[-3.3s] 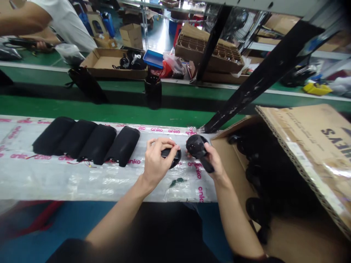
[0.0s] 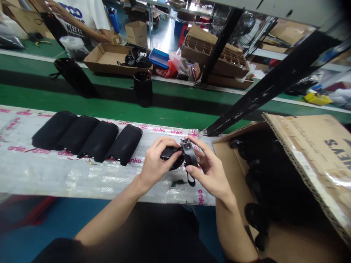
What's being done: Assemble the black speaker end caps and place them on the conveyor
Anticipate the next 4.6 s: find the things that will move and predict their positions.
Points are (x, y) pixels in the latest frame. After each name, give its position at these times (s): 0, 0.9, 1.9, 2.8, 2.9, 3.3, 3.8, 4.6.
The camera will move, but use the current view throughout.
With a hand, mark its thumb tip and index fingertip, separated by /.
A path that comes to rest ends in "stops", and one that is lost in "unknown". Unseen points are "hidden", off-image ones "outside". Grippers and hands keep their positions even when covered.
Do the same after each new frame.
black end cap with strap: (189, 154) (172, 153) (174, 157) (171, 156) (173, 155) (176, 154) (169, 153) (170, 155)
left hand: (178, 152)/(178, 149) (160, 148)/(166, 144) (161, 152)/(164, 147) (162, 172)/(165, 147) (163, 171)/(165, 146) (164, 168)/(166, 143) (158, 147)/(165, 145) (160, 170)/(163, 143)
right hand: (184, 166)/(189, 136) (180, 156)/(184, 146) (183, 159)/(182, 152) (182, 156)/(182, 150) (182, 157)/(182, 149) (184, 158)/(184, 151) (180, 157)/(183, 150) (181, 157)/(182, 148)

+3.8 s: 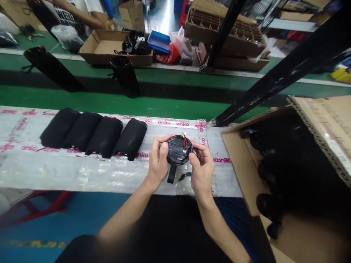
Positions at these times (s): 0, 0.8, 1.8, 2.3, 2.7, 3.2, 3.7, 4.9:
black cylindrical speaker body: (177, 154) (179, 159) (184, 158) (169, 144) (169, 80) (165, 80) stops
black end cap with strap: (179, 149) (182, 154) (186, 153) (173, 134) (170, 70) (165, 62) stops
black cylindrical speaker body: (131, 138) (131, 138) (131, 138) (131, 138) (133, 146) (150, 147) (171, 144) (185, 152)
left hand: (165, 141)/(172, 138) (168, 164)/(169, 137) (165, 138)/(178, 135) (136, 147)/(124, 125) (135, 154)/(130, 134) (155, 156)/(160, 134) (173, 153)/(161, 127) (183, 148)/(186, 139)
right hand: (188, 151)/(192, 143) (189, 150)/(190, 141) (179, 163)/(188, 138) (168, 151)/(173, 128) (167, 77)/(170, 72) (167, 153)/(159, 123) (167, 158)/(182, 140) (189, 159)/(191, 142)

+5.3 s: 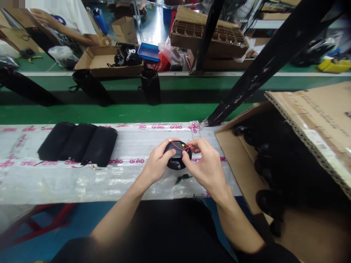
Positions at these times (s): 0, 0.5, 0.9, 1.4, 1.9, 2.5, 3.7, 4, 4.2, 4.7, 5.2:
black cylindrical speaker body: (177, 155) (175, 155) (178, 156) (175, 156) (175, 160) (177, 159) (181, 155) (185, 158) (186, 155) (182, 158) (181, 159)
black end cap with strap: hidden hidden hidden hidden hidden hidden (259, 191) (242, 178) (242, 176) (199, 155) (206, 141)
left hand: (175, 151)/(181, 143) (174, 150)/(181, 142) (174, 151)/(182, 142) (168, 143)/(175, 144) (172, 149)/(169, 150) (168, 154)/(161, 159) (184, 150)/(179, 150) (192, 153)/(188, 153) (194, 151)/(189, 150) (188, 151)/(187, 150) (191, 153)/(190, 153)
right hand: (186, 152)/(186, 148) (188, 160)/(182, 160) (179, 139)/(183, 141) (183, 143)/(180, 145) (178, 145)/(182, 148) (183, 144)/(182, 149) (259, 196)/(250, 186) (240, 178)/(236, 171) (235, 179)/(251, 170) (196, 163)/(198, 142) (206, 143)/(204, 140)

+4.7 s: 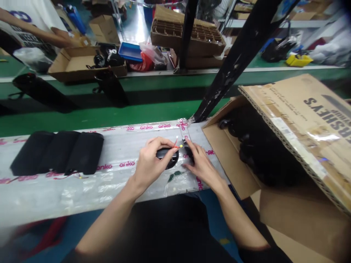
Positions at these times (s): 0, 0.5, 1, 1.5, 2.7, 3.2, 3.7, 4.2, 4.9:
black cylindrical speaker body: (168, 156) (166, 156) (165, 156) (161, 155) (150, 158) (161, 158) (164, 160) (164, 166) (163, 164)
black end cap with strap: (188, 151) (191, 137) (186, 141) (173, 148) (147, 154) (154, 152) (160, 154) (160, 163) (158, 160)
left hand: (174, 149)/(173, 147) (177, 150)/(177, 150) (177, 149)/(178, 150) (176, 148)/(177, 150) (150, 148)/(159, 140) (154, 153)/(157, 148) (155, 149)/(156, 149) (151, 152)/(158, 147) (150, 152)/(158, 149)
right hand: (186, 159)/(186, 139) (193, 139)/(191, 137) (191, 149)/(195, 127) (190, 159)/(188, 133) (169, 167)/(169, 139) (177, 156)/(180, 146) (176, 154)/(181, 147) (178, 155)/(178, 149) (177, 156)/(176, 151)

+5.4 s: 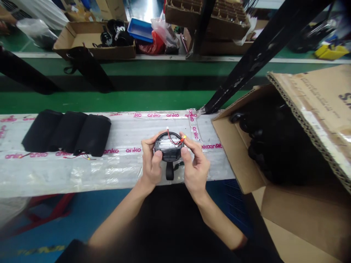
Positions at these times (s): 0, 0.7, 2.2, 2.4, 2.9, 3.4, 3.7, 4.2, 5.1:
black cylindrical speaker body: (170, 153) (174, 138) hidden (146, 67) stops
black end cap with strap: (168, 145) (175, 128) hidden (143, 48) stops
black cylindrical speaker body: (94, 134) (94, 134) (109, 145) (140, 146) (153, 141) (174, 141) stops
left hand: (161, 148)/(161, 138) (163, 137)/(171, 129) (116, 148)/(80, 122) (145, 157)/(125, 129) (160, 150)/(140, 131) (171, 148)/(164, 129) (170, 146)/(165, 129) (172, 151)/(164, 127) (173, 132)/(174, 127)

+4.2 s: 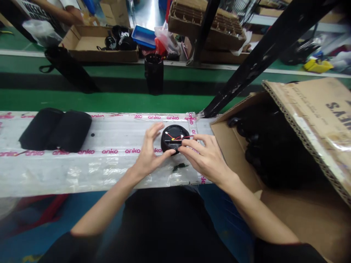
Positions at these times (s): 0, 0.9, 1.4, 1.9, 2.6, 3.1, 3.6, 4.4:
black end cap with strap: hidden hidden hidden hidden hidden (234, 122) (228, 126) (203, 143)
left hand: (173, 152)/(165, 129) (175, 133)/(175, 129) (177, 134)/(179, 134) (165, 130)/(162, 135) (172, 127)/(166, 130) (177, 142)/(172, 139) (189, 140)/(187, 141) (185, 136)/(187, 135)
right hand: (186, 150)/(177, 150) (181, 125)/(185, 136) (185, 130)/(184, 134) (184, 126)/(183, 132) (197, 118)/(197, 127) (228, 122)/(231, 123) (216, 124)/(227, 121) (206, 140)/(199, 128)

